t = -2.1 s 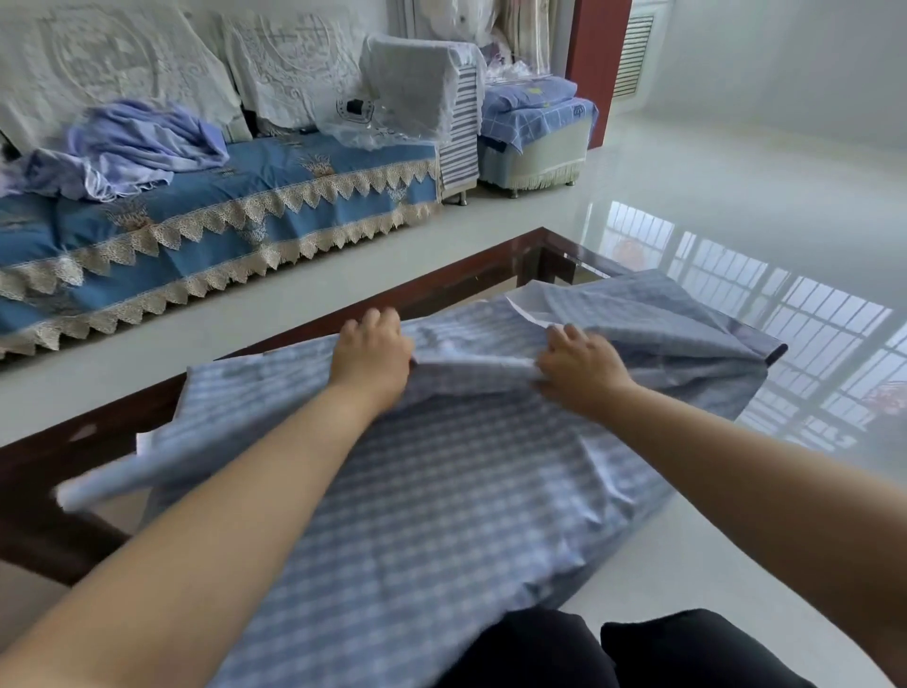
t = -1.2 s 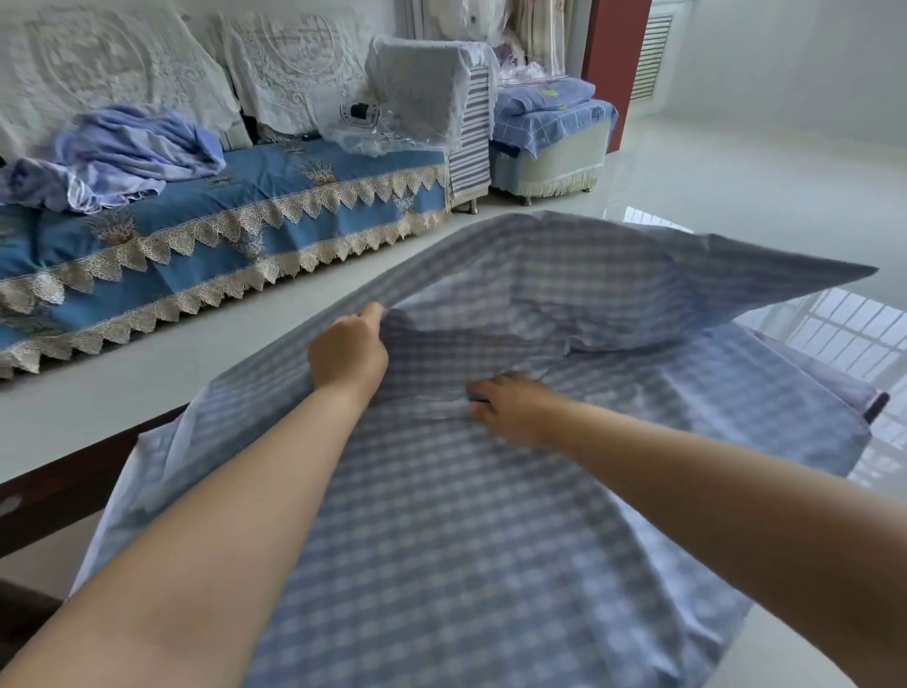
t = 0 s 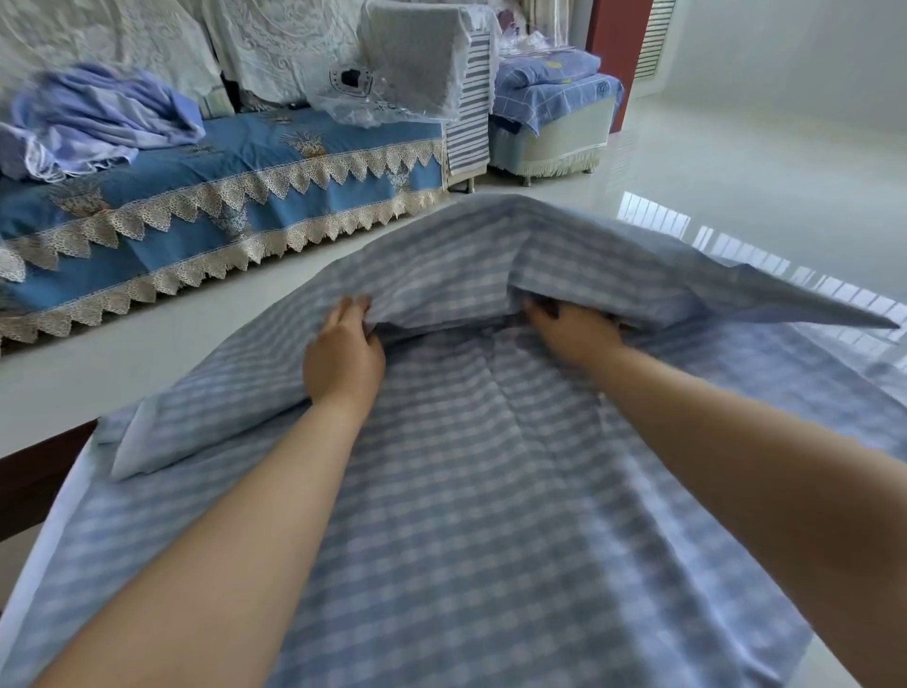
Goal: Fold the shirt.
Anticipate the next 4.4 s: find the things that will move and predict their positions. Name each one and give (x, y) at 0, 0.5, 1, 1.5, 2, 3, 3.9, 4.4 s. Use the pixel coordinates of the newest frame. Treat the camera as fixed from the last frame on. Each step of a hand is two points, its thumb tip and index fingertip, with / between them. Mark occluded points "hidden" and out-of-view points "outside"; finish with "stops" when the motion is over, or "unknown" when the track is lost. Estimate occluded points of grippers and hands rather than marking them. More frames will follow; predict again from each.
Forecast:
blue and white checked cloth: (468, 433) (483, 430) (476, 433) (449, 466) (425, 465) (397, 469) (407, 523) (432, 545)
left hand: (368, 327)/(365, 294) (412, 348)/(380, 317) (384, 354)/(376, 319) (342, 397)/(356, 368) (135, 430)/(110, 430) (93, 416)/(85, 379) (100, 385)/(58, 344) (389, 419)/(372, 316)
right hand: (520, 297)/(535, 297) (552, 339)/(566, 320) (484, 357)/(498, 328) (379, 356)/(355, 286) (382, 305)/(376, 298) (379, 288)/(374, 291) (441, 431)/(448, 407) (413, 467)/(375, 385)

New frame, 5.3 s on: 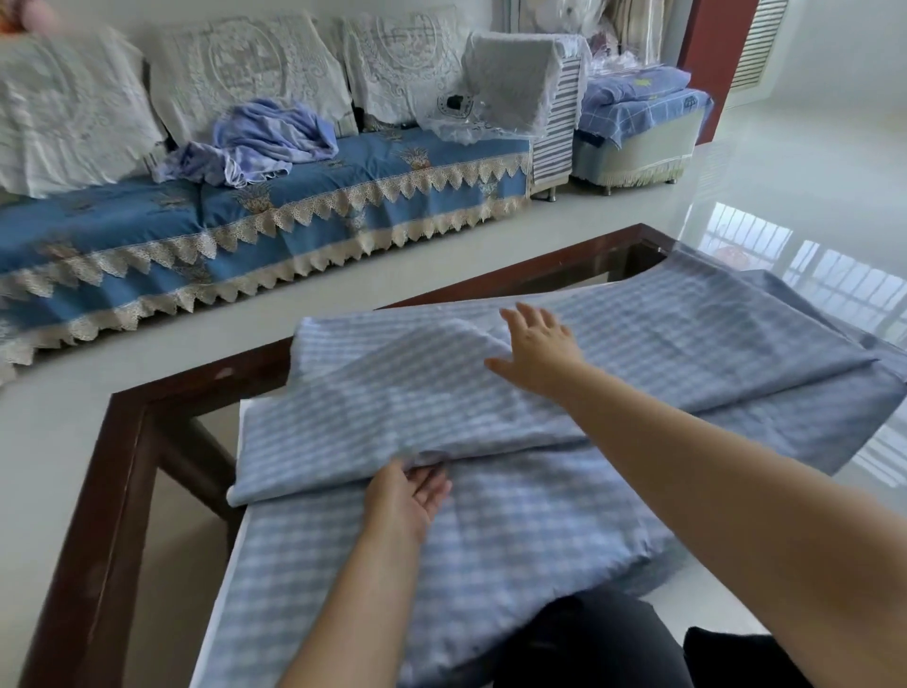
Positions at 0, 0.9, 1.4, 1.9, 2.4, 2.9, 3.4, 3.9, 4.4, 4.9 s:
blue and white checked cloth: (496, 426) (529, 419) (532, 447) (528, 489) (537, 524) (512, 525) (520, 562) (559, 599) (603, 562) (541, 427)
left hand: (416, 459)/(430, 456) (462, 364)/(466, 351) (521, 531)/(539, 478) (546, 661)/(528, 668) outside outside outside outside (215, 637)/(228, 593) (289, 420)/(302, 407)
right hand: (484, 356)/(502, 301) (556, 365)/(564, 369) (694, 458)/(689, 455) (683, 648)/(675, 641) (625, 649)/(626, 649) (619, 678)/outside (572, 650)/(510, 661) (833, 665)/(757, 630) outside (790, 359)/(800, 366)

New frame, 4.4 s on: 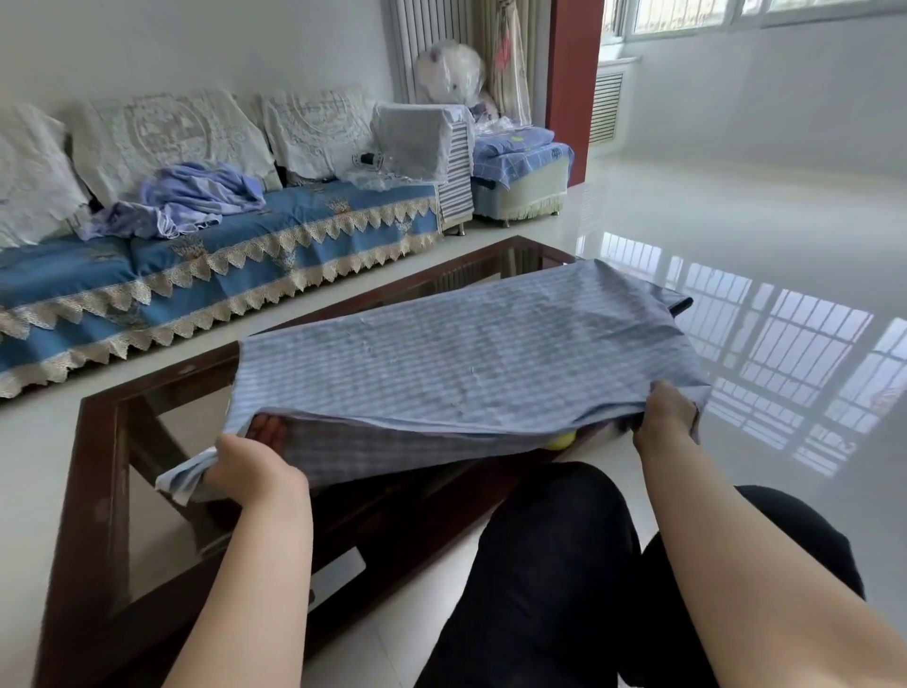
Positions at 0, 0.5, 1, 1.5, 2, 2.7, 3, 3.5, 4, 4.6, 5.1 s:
blue and white checked cloth: (461, 376) (436, 345) (441, 335) (443, 339) (441, 362) (455, 362) (461, 353) (455, 351) (467, 340) (501, 354) (500, 358)
left hand: (235, 443)/(237, 431) (258, 364)/(266, 361) (448, 384)/(432, 355) (421, 395)/(430, 397) (520, 345)/(512, 323) (526, 348)/(517, 332) (523, 345)/(517, 336) (526, 347)/(507, 327) (537, 321)/(513, 287) (526, 302)/(502, 298) (525, 318)/(500, 306)
right hand: (649, 382)/(663, 379) (574, 282)/(583, 288) (471, 342)/(481, 327) (511, 371)/(488, 371) (625, 344)/(626, 316) (650, 343)/(679, 331) (663, 298)/(656, 295) (649, 251)/(637, 255) (646, 299)/(643, 293) (634, 277)/(658, 306) (658, 288)/(658, 294)

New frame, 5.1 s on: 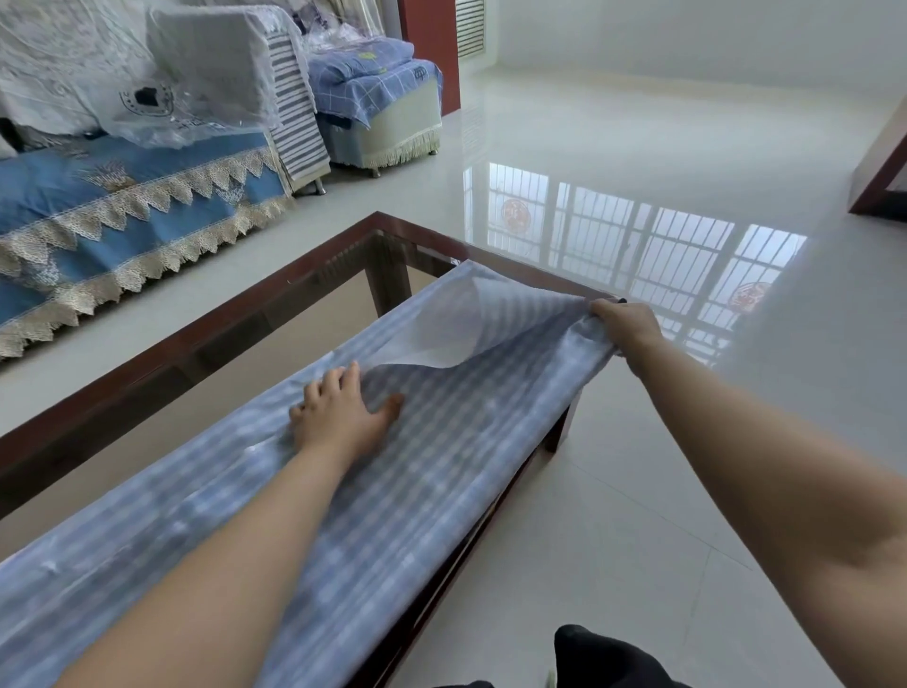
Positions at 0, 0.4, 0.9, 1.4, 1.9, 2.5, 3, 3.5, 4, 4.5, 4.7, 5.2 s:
blue and white checked cloth: (366, 471) (387, 459) (400, 461) (387, 460) (380, 453) (364, 460) (264, 557) (216, 568) (200, 593) (191, 611) (189, 622) (134, 621)
left hand: (396, 390)/(354, 367) (387, 349)/(385, 356) (394, 336)/(377, 367) (383, 342)/(362, 355) (334, 351)/(319, 356) (324, 345)/(317, 360) (186, 467)/(161, 481) (85, 512)/(69, 493) outside outside outside outside
right hand: (590, 308)/(590, 317) (605, 304)/(586, 324) (596, 303)/(619, 336) (588, 310)/(608, 310) (533, 275)/(559, 286) (394, 386)/(393, 340) (308, 497)/(302, 445) (181, 581)/(214, 494) (184, 583)/(219, 497) outside/(44, 667) outside outside/(31, 584)

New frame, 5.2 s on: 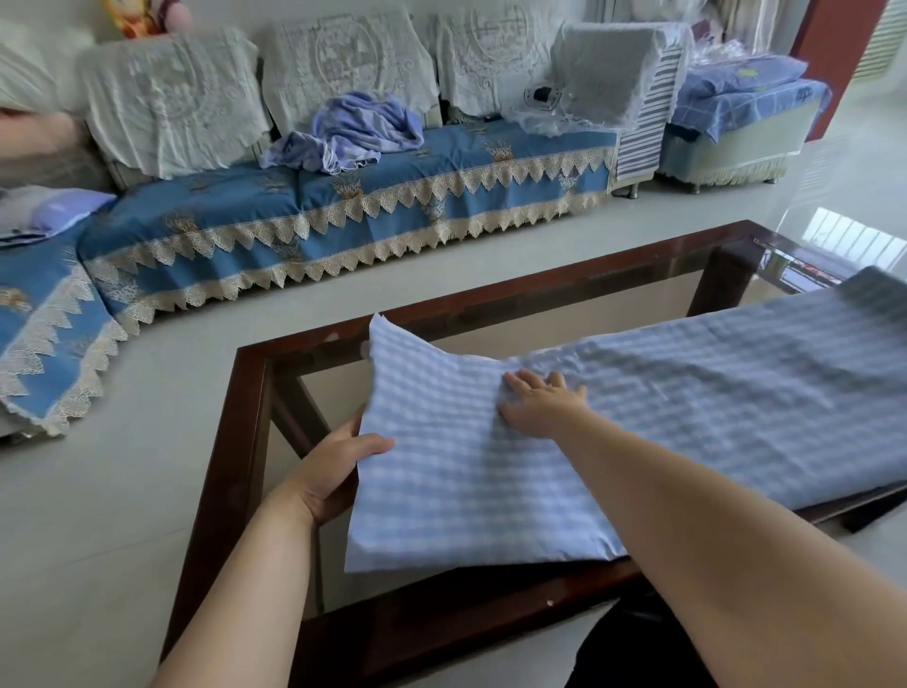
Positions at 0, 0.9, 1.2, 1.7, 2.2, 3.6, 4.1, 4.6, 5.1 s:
blue and white checked cloth: (609, 411) (764, 394) (769, 398) (766, 403) (777, 396) (768, 395) (750, 395) (670, 422) (672, 428)
left hand: (408, 440)/(409, 409) (770, 521)/(696, 437) (707, 513)/(708, 450) (692, 520)/(723, 470) (678, 513)/(745, 457) (853, 493)/(867, 463) (589, 333)/(628, 360) (584, 394)/(541, 384) (597, 423)/(550, 373)
right hand: (500, 402)/(507, 373) (782, 419)/(768, 458) (805, 447)/(794, 464) (812, 489)/(818, 457) (839, 481)/(839, 428) outside (835, 387)/(791, 358) (818, 497)/(759, 434) (784, 511)/(758, 456)

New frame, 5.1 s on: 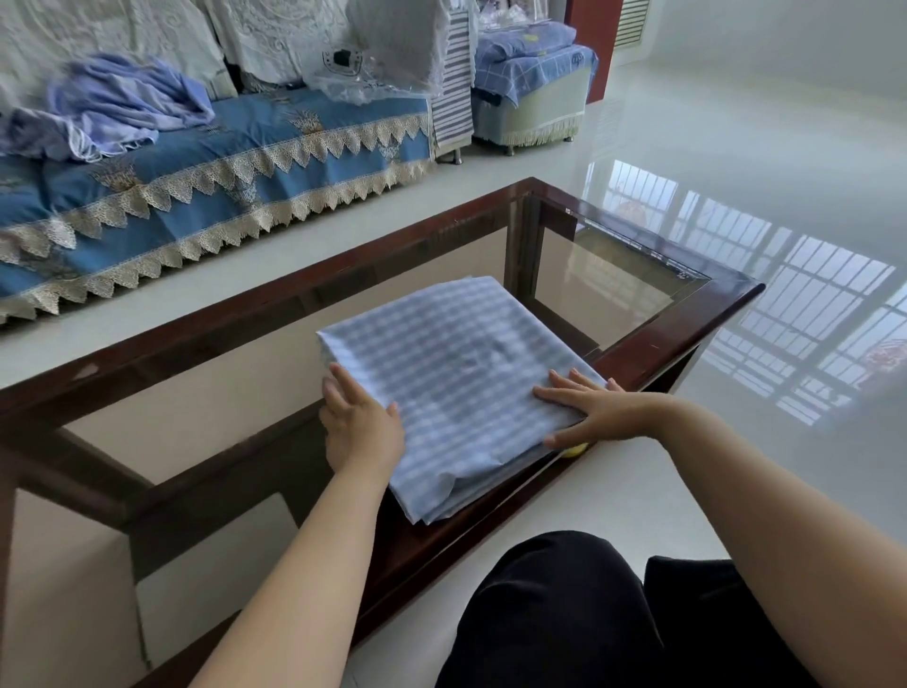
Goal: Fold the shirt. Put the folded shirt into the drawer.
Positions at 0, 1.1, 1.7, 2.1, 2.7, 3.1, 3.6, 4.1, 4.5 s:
blue and white checked cloth: (453, 390) (454, 391) (463, 405) (482, 400) (508, 292) (495, 395) (499, 393) (491, 397) (504, 406)
left hand: (390, 402)/(332, 362) (466, 470)/(468, 423) (431, 323)/(395, 325) (405, 342)/(402, 361) (397, 323)/(396, 330) (398, 389)/(388, 420) (424, 387)/(428, 332) (468, 367)/(448, 342) (485, 375)/(456, 357)
right hand: (541, 443)/(531, 396) (561, 374)/(603, 355) (514, 444)/(518, 445) (580, 399)/(579, 405) (628, 304)/(617, 341) (609, 393)/(611, 423) (588, 365)/(620, 332) (515, 359)/(537, 335) (575, 357)/(597, 395)

